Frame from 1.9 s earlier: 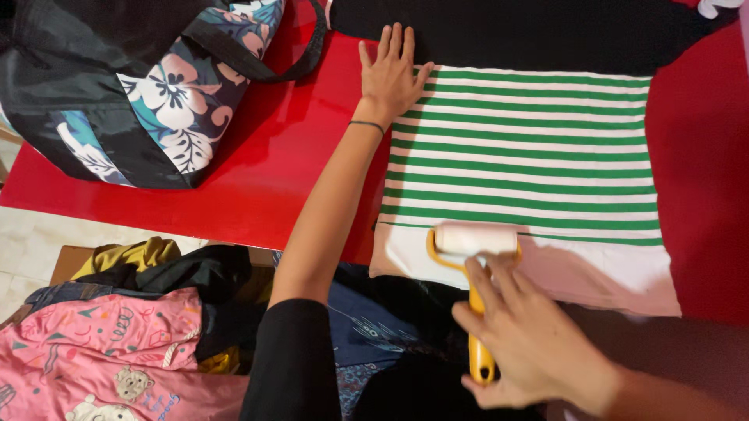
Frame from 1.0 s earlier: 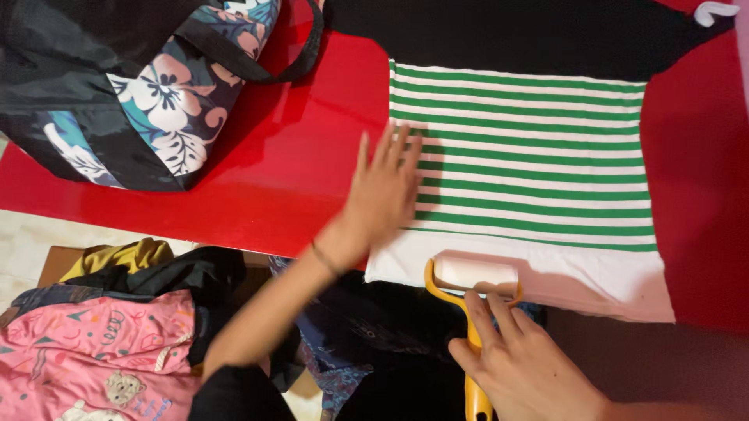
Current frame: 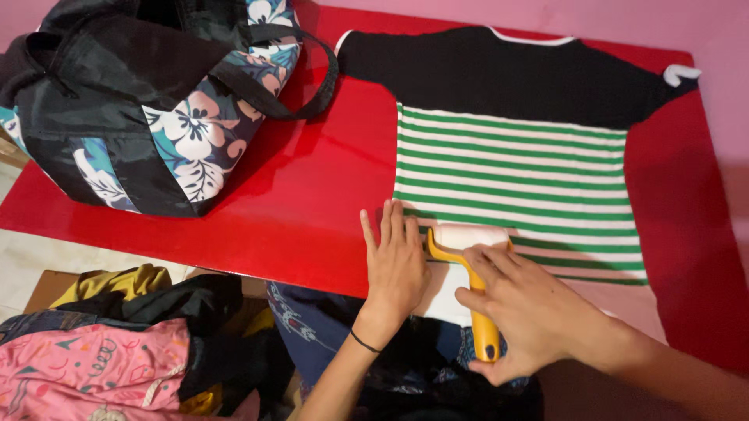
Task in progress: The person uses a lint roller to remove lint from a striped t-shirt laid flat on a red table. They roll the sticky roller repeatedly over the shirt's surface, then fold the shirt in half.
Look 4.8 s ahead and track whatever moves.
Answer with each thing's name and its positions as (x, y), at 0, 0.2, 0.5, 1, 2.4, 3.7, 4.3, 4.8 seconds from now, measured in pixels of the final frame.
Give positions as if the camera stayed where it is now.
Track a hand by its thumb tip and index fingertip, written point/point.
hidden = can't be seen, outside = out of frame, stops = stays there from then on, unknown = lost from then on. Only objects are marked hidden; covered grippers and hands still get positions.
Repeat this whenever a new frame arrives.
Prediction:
yellow-handled lint roller: (474, 264) (469, 222) (461, 177) (464, 140) (466, 28) (463, 117) (466, 181) (472, 227)
left hand: (419, 243)/(410, 213) (424, 242)/(407, 200) (422, 240)/(405, 198) (474, 230)/(439, 185) (481, 249)/(437, 209) (476, 241)/(437, 198) (446, 236)/(426, 196) (413, 235)/(415, 204)
right hand: (471, 355)/(459, 279) (475, 315)/(462, 252) (467, 271)/(456, 212) (469, 211)/(451, 161) (471, 96)/(459, 55) (469, 191)/(451, 143) (484, 257)/(458, 200) (485, 315)/(465, 251)

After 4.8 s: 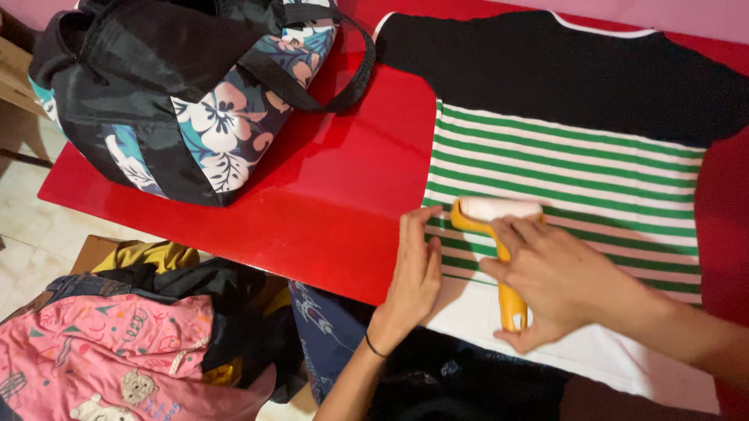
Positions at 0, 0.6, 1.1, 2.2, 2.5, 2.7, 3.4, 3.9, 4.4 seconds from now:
yellow-handled lint roller: (501, 236) (485, 340) (483, 356) (523, 382) (530, 340) (525, 346) (526, 311) (534, 304) (530, 329)
left hand: (435, 242)/(439, 209) (434, 253)/(442, 221) (435, 260)/(448, 237) (465, 266)/(459, 225) (466, 262)/(458, 224) (467, 262)/(458, 224) (473, 291)/(504, 241) (480, 289)/(514, 253) (464, 261)/(468, 213)
right hand: (506, 333)/(491, 260) outside/(484, 363) outside/(476, 399) outside/(513, 413) outside/(519, 371) outside/(513, 376) (511, 417)/(515, 340) (509, 388)/(504, 345) (510, 405)/(516, 351)

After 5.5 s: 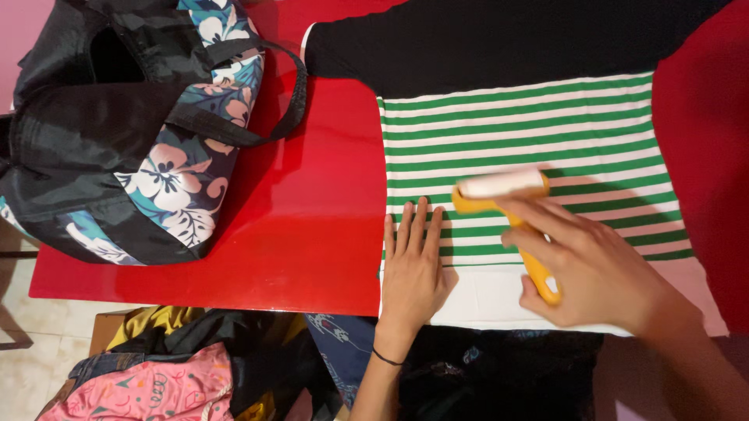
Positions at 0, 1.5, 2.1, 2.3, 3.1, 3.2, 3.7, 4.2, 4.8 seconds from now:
yellow-handled lint roller: (508, 210) (490, 102) (490, 72) (490, 52) outside outside (482, 25) (480, 45) (489, 73)
right hand: (543, 292)/(524, 255) (509, 158)/(495, 125) (507, 135)/(493, 104) (496, 105)/(493, 74) (486, 49)/(481, 22) (479, 49)/(472, 19) (497, 77)/(493, 62) (495, 100)/(483, 62) (501, 112)/(491, 66)

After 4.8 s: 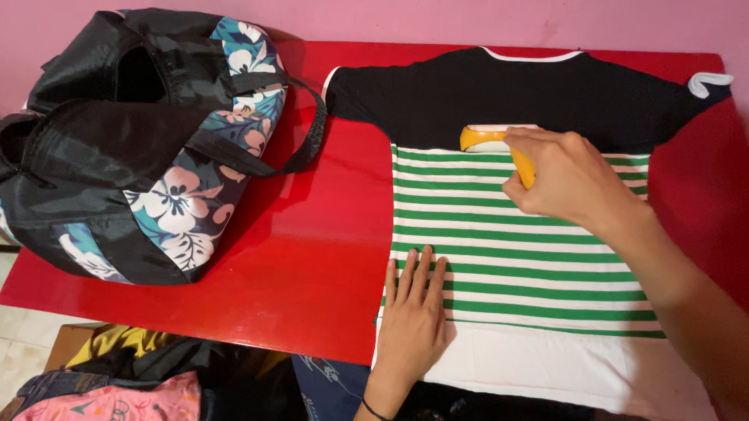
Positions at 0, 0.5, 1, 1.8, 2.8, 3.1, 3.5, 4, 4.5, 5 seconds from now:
yellow-handled lint roller: (506, 141) (497, 72) (491, 62) (495, 98) (499, 151) (493, 162) (488, 157) (497, 148) (496, 164) (500, 209)
left hand: (442, 309)/(437, 260) (443, 312)/(438, 261) (443, 313)/(437, 259) (444, 313)/(438, 260) (442, 311)/(437, 261) (427, 299)/(440, 245) (432, 111)/(428, 84) (434, 99)/(427, 69) (458, 337)/(466, 288) (413, 379)/(408, 355)
right hand: (514, 178)/(508, 135) (502, 102)/(498, 71) (504, 84)/(496, 47) (510, 113)/(500, 87) (513, 192)/(509, 152) (495, 200)/(493, 166) (489, 192)/(482, 146) (501, 193)/(494, 150) (507, 199)/(503, 166) (514, 228)/(508, 195)

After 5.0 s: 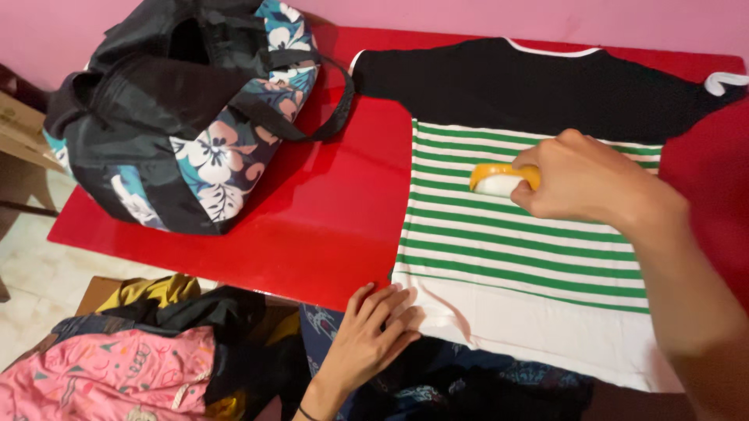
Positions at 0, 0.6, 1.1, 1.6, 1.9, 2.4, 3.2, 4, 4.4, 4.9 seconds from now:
yellow-handled lint roller: (508, 177) (516, 249) (529, 289) (526, 311) (532, 315) (531, 352) (556, 396) (565, 338) (561, 304) (558, 301)
black, green and white striped t-shirt: (530, 179) (533, 190) (546, 196) (550, 173) stops
left hand: (414, 336)/(411, 313) (400, 335)/(399, 319) (378, 345)/(375, 339) (450, 279)/(457, 248) (451, 279)/(459, 242) (448, 282)/(457, 247) (461, 283)/(459, 249) stops
right hand: (519, 192)/(517, 165) (529, 287)/(523, 245) (538, 348)/(532, 297) (508, 363)/(517, 308) (509, 365)/(534, 318) (507, 414)/(539, 340) outside/(555, 380) (553, 395)/(570, 332) (550, 350)/(563, 291) (527, 387)/(537, 344)

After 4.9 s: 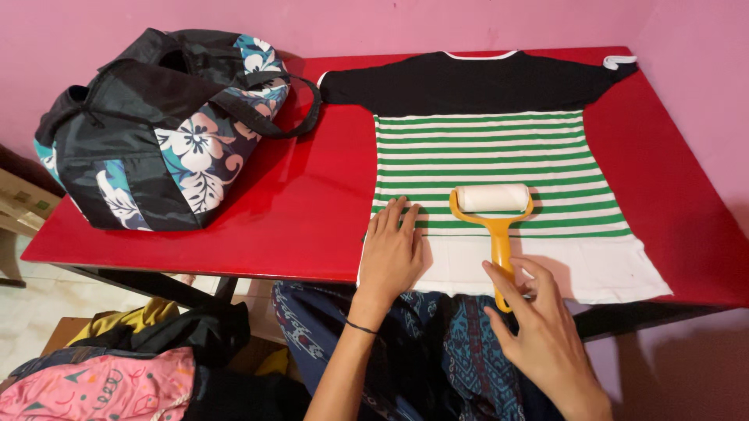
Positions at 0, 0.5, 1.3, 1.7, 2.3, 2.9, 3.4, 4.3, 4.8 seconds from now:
yellow-handled lint roller: (496, 226) (504, 241) (517, 290) (509, 255) (502, 220) (499, 200) (497, 190) (495, 162) (507, 174)
left hand: (418, 234)/(412, 204) (420, 233)/(414, 203) (420, 233)/(415, 205) (418, 233)/(414, 205) (418, 231)/(414, 203) (419, 232)/(415, 204) (417, 234)/(414, 204) (426, 230)/(420, 198) (428, 165)/(423, 170)
right hand: (487, 316)/(485, 266) (508, 333)/(500, 298) (516, 348)/(516, 313) (499, 312)/(503, 283) (503, 265)/(499, 236) (509, 222)/(499, 194) (511, 211)/(498, 186) (508, 181)/(496, 157) (515, 198)/(506, 172)

